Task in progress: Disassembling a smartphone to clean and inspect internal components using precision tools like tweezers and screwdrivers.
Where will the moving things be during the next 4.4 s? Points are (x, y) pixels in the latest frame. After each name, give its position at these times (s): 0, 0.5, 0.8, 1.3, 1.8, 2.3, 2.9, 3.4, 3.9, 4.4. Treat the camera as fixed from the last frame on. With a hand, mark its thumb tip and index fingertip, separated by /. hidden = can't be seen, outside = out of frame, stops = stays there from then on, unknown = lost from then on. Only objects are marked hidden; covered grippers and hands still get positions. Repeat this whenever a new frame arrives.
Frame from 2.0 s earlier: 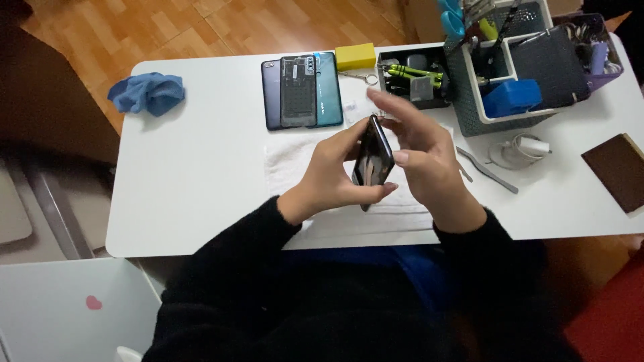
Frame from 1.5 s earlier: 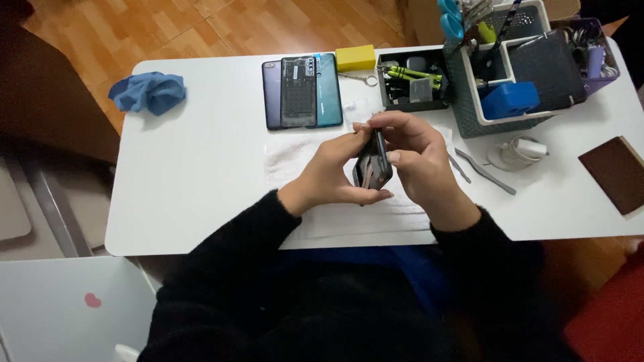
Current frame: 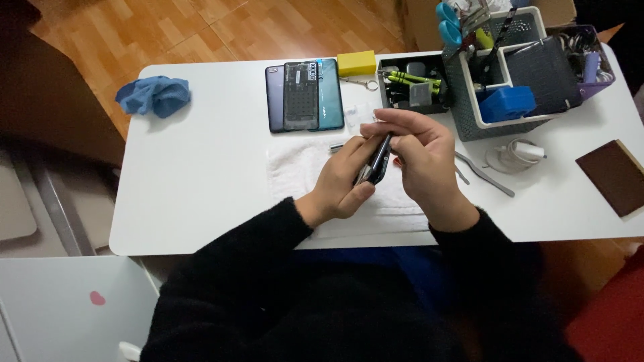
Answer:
smartphone body with orange flex cables: (374, 163) (380, 175) (381, 181) (375, 168) (378, 163) (372, 189) (364, 188) (366, 181) stops
black phone midframe: (374, 161) (381, 174) (382, 180) (374, 166) (374, 161) (359, 172) (361, 174) (367, 174) stops
left hand: (374, 185)/(387, 133) (383, 207)/(389, 140) (385, 215)/(390, 145) (395, 196)/(381, 137) (397, 188)/(378, 135) (390, 180)/(383, 139) (396, 187)/(382, 130) (336, 114)/(340, 148) (336, 121)/(338, 158) (337, 164)/(340, 140)
right hand: (392, 141)/(377, 111) (398, 150)/(383, 111) (396, 155)/(390, 117) (393, 151)/(375, 121) (405, 141)/(390, 124) (410, 157)/(397, 144) (397, 164)/(393, 143) (404, 164)/(399, 142) (407, 165)/(404, 142) (410, 162)/(407, 152)

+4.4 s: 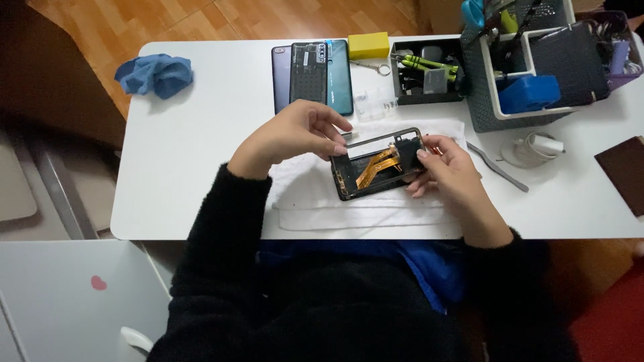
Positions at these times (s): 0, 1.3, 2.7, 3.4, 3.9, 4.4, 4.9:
smartphone body with orange flex cables: (377, 171) (377, 168) (381, 174) (380, 178) (381, 178) (382, 179) (385, 184)
black phone midframe: (377, 164) (377, 164) (381, 172) (378, 174) (380, 176) (382, 177) (384, 180)
left hand: (345, 155)/(349, 129) (360, 153)/(361, 154) (373, 156)/(369, 156) (378, 138)/(402, 129) (383, 142)/(404, 136) (390, 143)/(407, 138) (393, 149)/(410, 140)
right hand: (420, 154)/(417, 144) (422, 160)/(418, 148) (420, 173)/(422, 162) (420, 171)/(425, 177) (436, 165)/(428, 182) (423, 180)/(425, 182) (429, 171)/(429, 185)

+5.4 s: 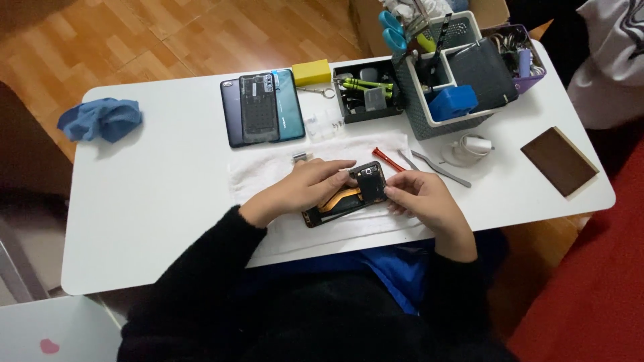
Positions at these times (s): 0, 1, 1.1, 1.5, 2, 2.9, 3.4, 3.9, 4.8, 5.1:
smartphone body with orange flex cables: (344, 196) (348, 187) (349, 188) (349, 188) (349, 190) (347, 188) (346, 188) (340, 181) (332, 187) (332, 187)
black phone midframe: (343, 193) (348, 186) (349, 187) (349, 187) (349, 189) (347, 187) (346, 187) (340, 180) (320, 153) (303, 147)
small SIM card tray: hidden hidden hidden hidden hidden hidden hidden (373, 185) (354, 134) (349, 133)
left hand: (344, 169)/(356, 161) (362, 210)/(364, 169) (362, 210)/(363, 169) (363, 209)/(364, 168) (360, 209)/(368, 173) (364, 207)/(362, 173) (364, 204)/(360, 172) (362, 194)/(353, 165) (340, 160)/(333, 136) (310, 128)/(311, 121)
right hand: (387, 192)/(384, 189) (387, 197)/(383, 190) (386, 196)/(383, 189) (388, 196)/(383, 189) (387, 197)/(382, 191) (384, 207)/(381, 208) (383, 200)/(383, 207) (380, 187)/(379, 194) (363, 130)/(363, 132) (360, 115)/(366, 120)

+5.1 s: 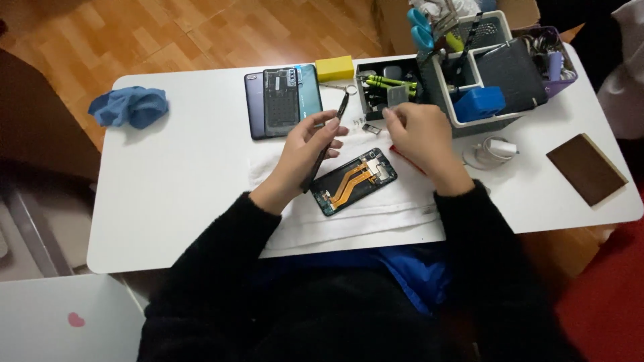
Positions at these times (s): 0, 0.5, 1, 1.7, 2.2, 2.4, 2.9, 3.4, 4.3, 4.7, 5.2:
black phone midframe: (326, 141) (326, 126) (331, 110) (328, 110) (331, 107) (332, 105) (360, 77) (345, 97) (342, 104) stops
left hand: (335, 121)/(335, 114) (323, 115)/(321, 110) (337, 125)/(343, 125) (333, 121)/(341, 121) (315, 107)/(335, 113) (287, 92)/(326, 108) (71, 91)/(99, 63) (45, 124)/(61, 112) (275, 232)/(281, 224) (275, 229)/(279, 226) (270, 221)/(272, 220)
right hand: (384, 111)/(389, 116) (346, 160)/(344, 164) (373, 127)/(360, 151) (369, 128)/(360, 147) (364, 143)/(364, 152) (365, 142)/(367, 149) (384, 119)/(390, 128) (375, 123)/(378, 134) (372, 130)/(373, 141) stops

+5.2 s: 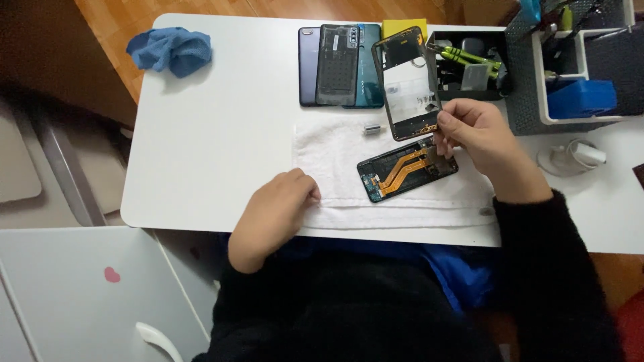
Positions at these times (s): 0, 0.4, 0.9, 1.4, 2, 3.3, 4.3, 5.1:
black phone midframe: (408, 83) (407, 86) (407, 86) (478, 41) (510, 22) (491, 29) (408, 78) (309, 86)
left hand: (312, 201)/(313, 201) (313, 213)/(317, 207) (315, 205)/(313, 205) (354, 155)/(349, 161) (433, 98)/(433, 99) (429, 105)/(430, 104) (400, 85)/(405, 65) (303, 62)/(302, 69)
right hand: (439, 114)/(435, 127) (438, 115)/(436, 128) (437, 114)/(434, 128) (500, 86)/(497, 100) (507, 83)/(500, 92) (497, 85)/(496, 98) (417, 135)/(414, 141) (385, 160)/(381, 138)

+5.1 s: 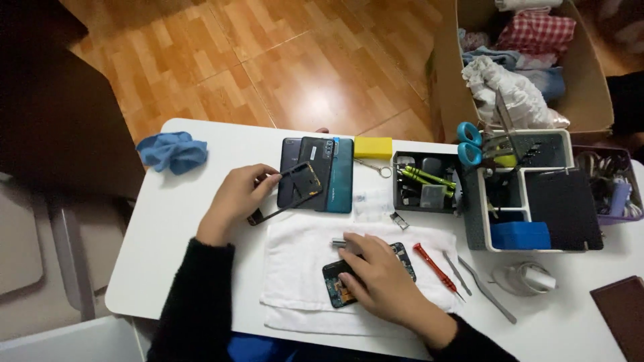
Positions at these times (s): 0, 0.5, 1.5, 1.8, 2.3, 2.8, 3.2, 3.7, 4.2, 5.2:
smartphone body with orange flex cables: (368, 276) (368, 276) (368, 276) (368, 276) (368, 276) (368, 276) (375, 272) (363, 254) (357, 251) (363, 250)
black phone midframe: (285, 193) (286, 193) (263, 170) (261, 175) stops
small silver adapter: (339, 242) (344, 243) (353, 213) (410, 208) stops
left hand: (277, 177)/(278, 179) (288, 219)/(281, 172) (256, 162)/(242, 149) (329, 204)/(335, 190) (351, 232)/(352, 219) (364, 254)/(358, 228) (365, 325)/(381, 254) (350, 284)/(361, 241) (354, 259)/(355, 246) (356, 256)/(358, 252)
right hand: (342, 275)/(340, 252) (346, 267)/(337, 249) (365, 255)/(357, 228) (391, 238)/(383, 213) (382, 242)/(371, 212) (355, 256)/(354, 243) (434, 211)/(429, 205) (414, 224)/(417, 213) (397, 255)/(395, 247) (374, 261)/(376, 260)

